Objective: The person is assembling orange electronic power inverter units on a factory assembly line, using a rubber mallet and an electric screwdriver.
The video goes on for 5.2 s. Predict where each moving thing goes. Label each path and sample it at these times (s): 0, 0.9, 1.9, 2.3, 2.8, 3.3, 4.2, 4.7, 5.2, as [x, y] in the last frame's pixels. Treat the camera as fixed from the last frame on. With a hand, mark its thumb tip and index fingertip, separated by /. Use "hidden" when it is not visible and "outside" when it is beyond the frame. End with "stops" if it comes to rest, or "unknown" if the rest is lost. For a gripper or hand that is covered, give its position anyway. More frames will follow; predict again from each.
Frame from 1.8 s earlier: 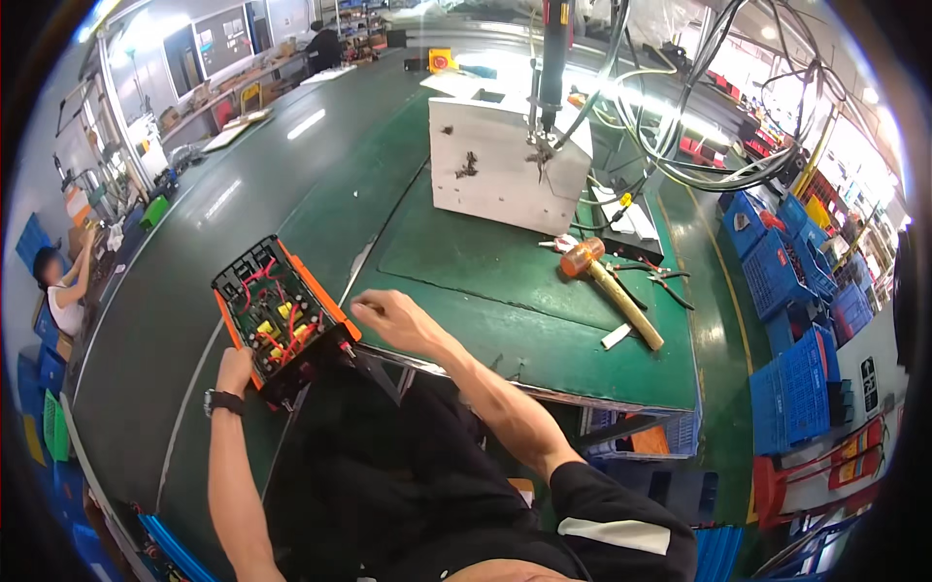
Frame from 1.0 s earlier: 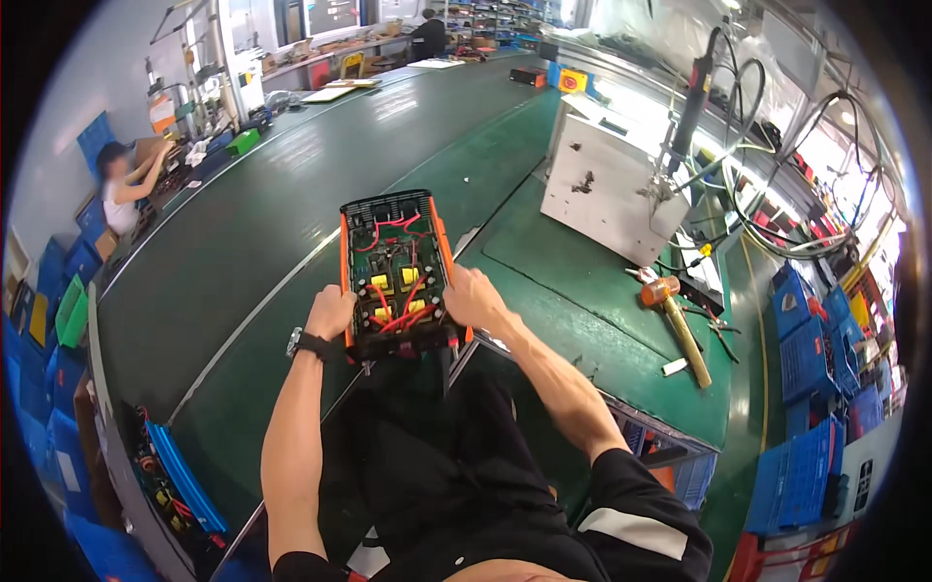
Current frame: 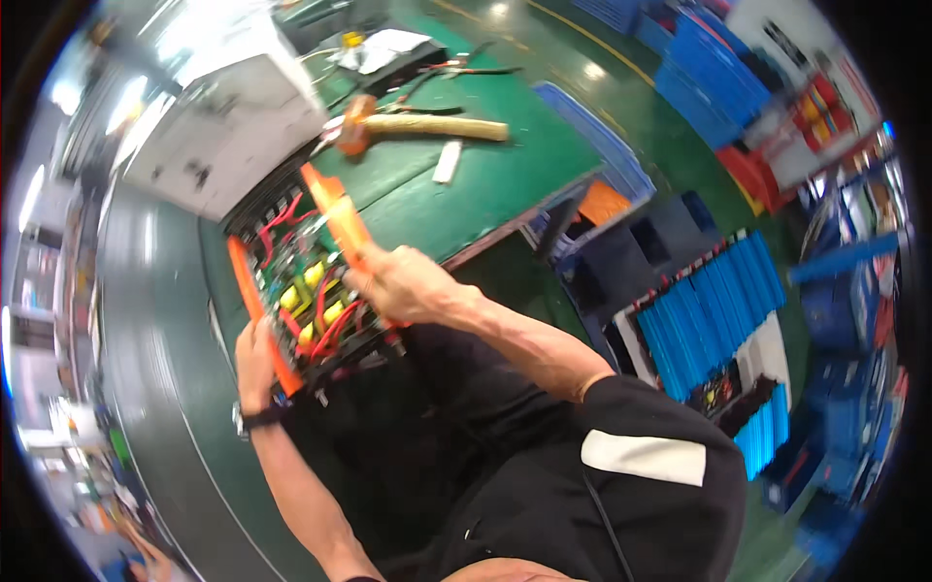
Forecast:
orange power inverter body: [309, 279] [324, 299] stops
orange inverter cover panel: hidden [580, 197] [636, 106] [718, 247] [350, 362] [218, 303] [215, 246] [252, 199] [256, 219]
left hand: [264, 323]/[266, 329] [571, 196]/[609, 163] [592, 202]/[615, 160] [653, 250]/[643, 194] [243, 378]/[259, 315] [208, 371]/[219, 331] [237, 284]/[240, 281] [227, 251]/[230, 241] [225, 262]/[231, 253]
right hand: [353, 279]/[367, 265] [559, 191]/[560, 191] [663, 92]/[669, 99] [792, 203]/[786, 192] [602, 392]/[530, 360] [331, 234]/[274, 210] [292, 187]/[248, 174] [334, 154]/[292, 146] [319, 179]/[286, 151]

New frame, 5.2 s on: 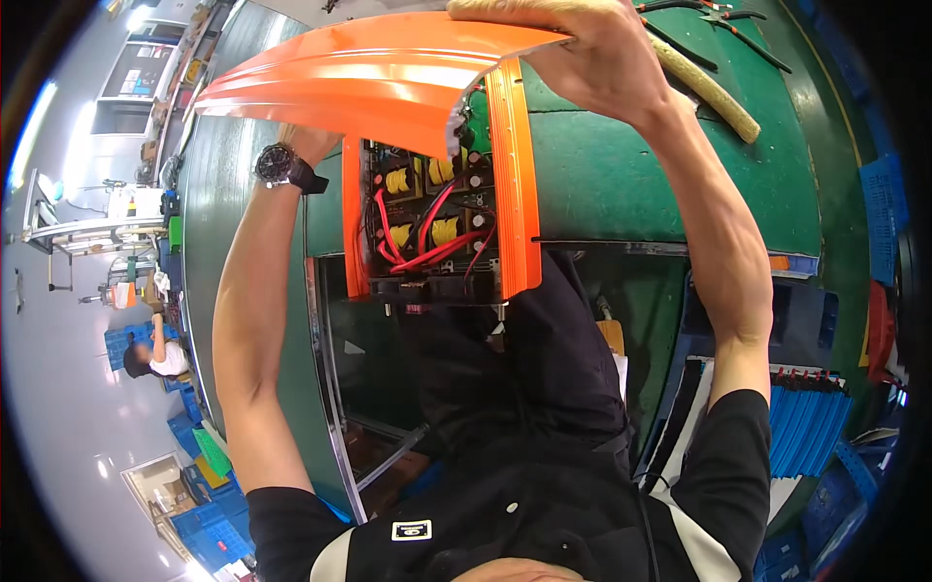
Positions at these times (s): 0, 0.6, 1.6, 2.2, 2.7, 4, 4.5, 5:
orange inverter cover panel: [379, 76] [369, 86] [404, 65] [388, 56] [384, 64] [348, 66] [358, 62] [349, 65]
left hand: [341, 96]/[353, 88] [355, 102]/[368, 93] [364, 93]/[374, 78] [395, 99]/[386, 90] [393, 93]/[391, 96] [366, 73]/[358, 74] [375, 88]/[378, 83] [379, 91]/[374, 83]
right hand: [498, 53]/outside [538, 36]/[464, 9] [542, 21]/outside [524, 36]/[472, 1] [533, 43]/[474, 10] [519, 37]/[460, 1] stops

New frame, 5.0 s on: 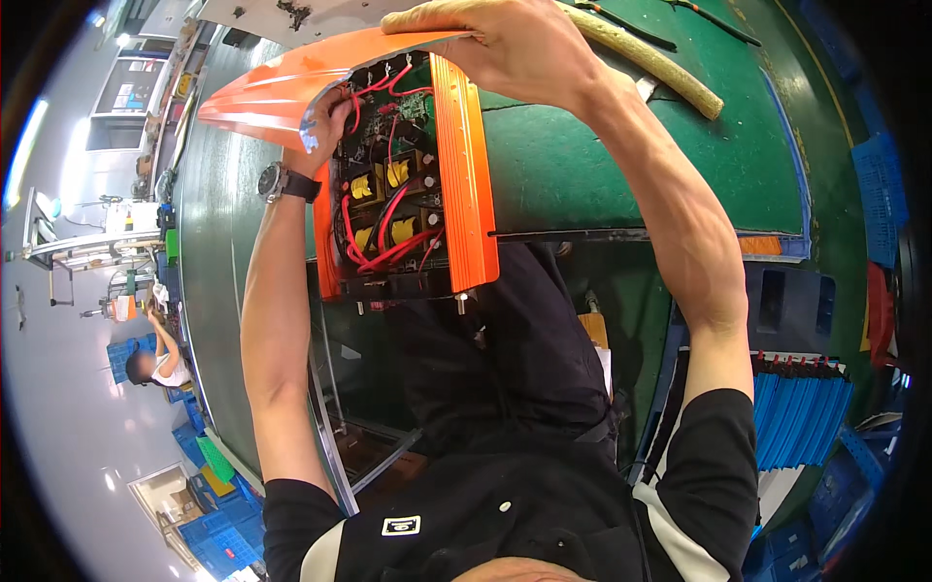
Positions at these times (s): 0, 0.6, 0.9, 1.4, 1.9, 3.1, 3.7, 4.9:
orange power inverter body: [402, 182] [402, 182] [402, 182] [402, 182] [402, 182] [409, 276] [420, 279] [441, 278]
orange inverter cover panel: [299, 84] [283, 83] [271, 89] [281, 98] [342, 88] [380, 158] [395, 159] [412, 161]
left hand: [349, 99]/[344, 92] [351, 89]/[349, 88] [346, 92]/[345, 92] [355, 91]/[346, 92] [334, 124]/[335, 109] [327, 169]/[330, 149] [282, 162]/[325, 143] [347, 117]/[357, 93]
right hand: [454, 43]/[395, 17] [438, 36]/[395, 15] [423, 41]/[391, 24] [434, 37]/[401, 19] [455, 61]/[397, 37] [414, 186]/[475, 191] [424, 132]/[474, 87] [443, 111]/[453, 83]

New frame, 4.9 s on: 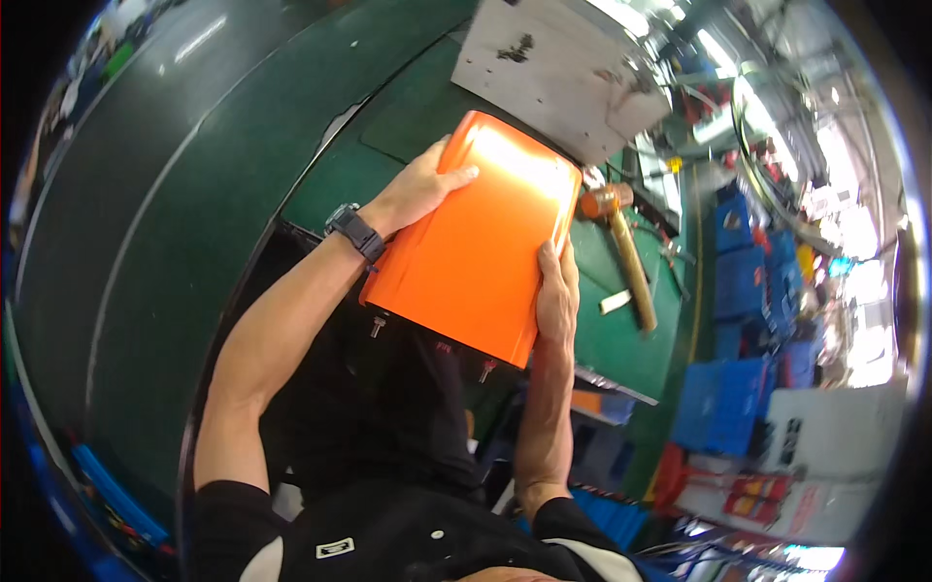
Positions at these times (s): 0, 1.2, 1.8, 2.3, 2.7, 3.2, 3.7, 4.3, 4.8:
orange power inverter body: [437, 342] [438, 350] [417, 344] [419, 343] [414, 339] [446, 340] [453, 338] [450, 341] [453, 331]
orange inverter cover panel: [478, 240] [476, 246] [472, 237] [467, 235] [467, 235] [482, 234] [499, 225] [469, 252] [482, 243]
left hand: [477, 169]/[471, 146] [483, 188]/[466, 154] [447, 175]/[453, 149] [369, 72]/[383, 81] [480, 149]/[451, 112] [442, 352]/[455, 288] [417, 311]/[460, 295] [414, 318]/[454, 301] [417, 314]/[459, 283]
right hand: [549, 241]/[547, 219] [589, 250]/[606, 229] [519, 217]/[568, 204] [506, 214]/[550, 214] [515, 213]/[558, 212] [513, 206]/[547, 203] [416, 148]/[488, 80] [435, 200]/[457, 137] [465, 171]/[481, 135]

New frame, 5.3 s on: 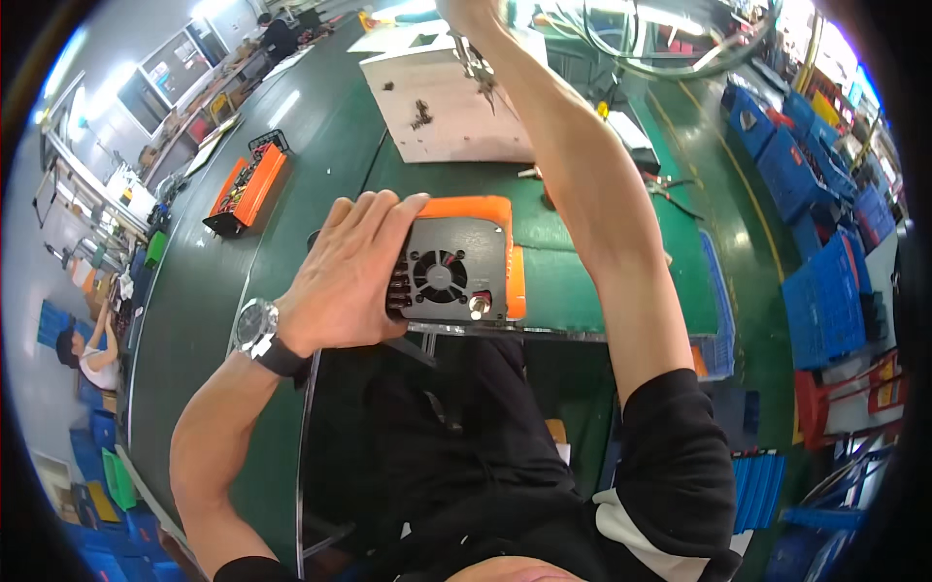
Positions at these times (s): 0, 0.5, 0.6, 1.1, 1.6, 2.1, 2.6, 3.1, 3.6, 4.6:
orange power inverter body: [449, 272] [448, 195] [450, 189] [455, 185] [464, 182] [424, 200] [431, 259] [380, 330] [502, 327] [540, 295]
orange inverter cover panel: [463, 208] hidden hidden hidden hidden hidden [393, 257] [426, 321] [431, 315] [490, 333]
electric screwdriver: [469, 51] outside outside outside outside [147, 89] outside [448, 3] stops
left hand: [391, 308]/[413, 203] [409, 220]/[415, 147] [409, 213]/[417, 142] [406, 212]/[419, 137] [427, 205]/[438, 128] [478, 204]/[471, 125] [487, 267]/[481, 227] [433, 389]/[441, 378] [387, 403]/[392, 384] [474, 238]/[475, 249]

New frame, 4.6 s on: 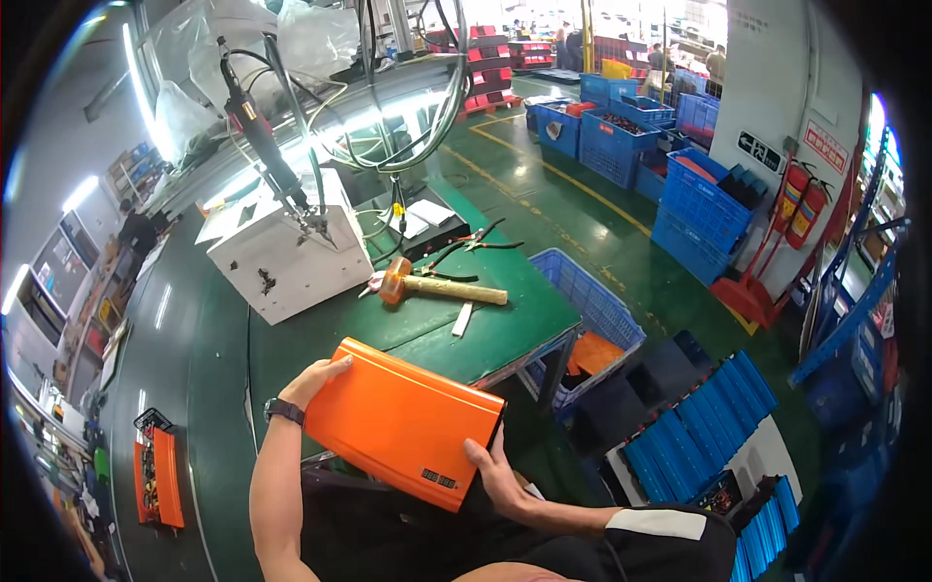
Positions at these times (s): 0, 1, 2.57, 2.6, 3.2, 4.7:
orange power inverter body: [422, 378] [341, 409] [270, 344] [270, 344] [273, 339] [321, 395]
orange inverter cover panel: [399, 426] [284, 398] [250, 354] [250, 355] [245, 356] [331, 354]
electric screwdriver: [258, 135] [258, 135] [180, 200] [176, 206] [223, 132] [251, 203]
left hand: [350, 358]/[359, 368] [371, 440]/[271, 404] [314, 353]/[208, 336] [315, 353]/[209, 336] [311, 360]/[216, 326] [321, 433]/[284, 328]
right hand: [469, 438]/[496, 413] [237, 269]/[228, 215] [98, 195]/[116, 149] [95, 200]/[111, 157] [165, 129]/[188, 82] [431, 356]/[431, 306]

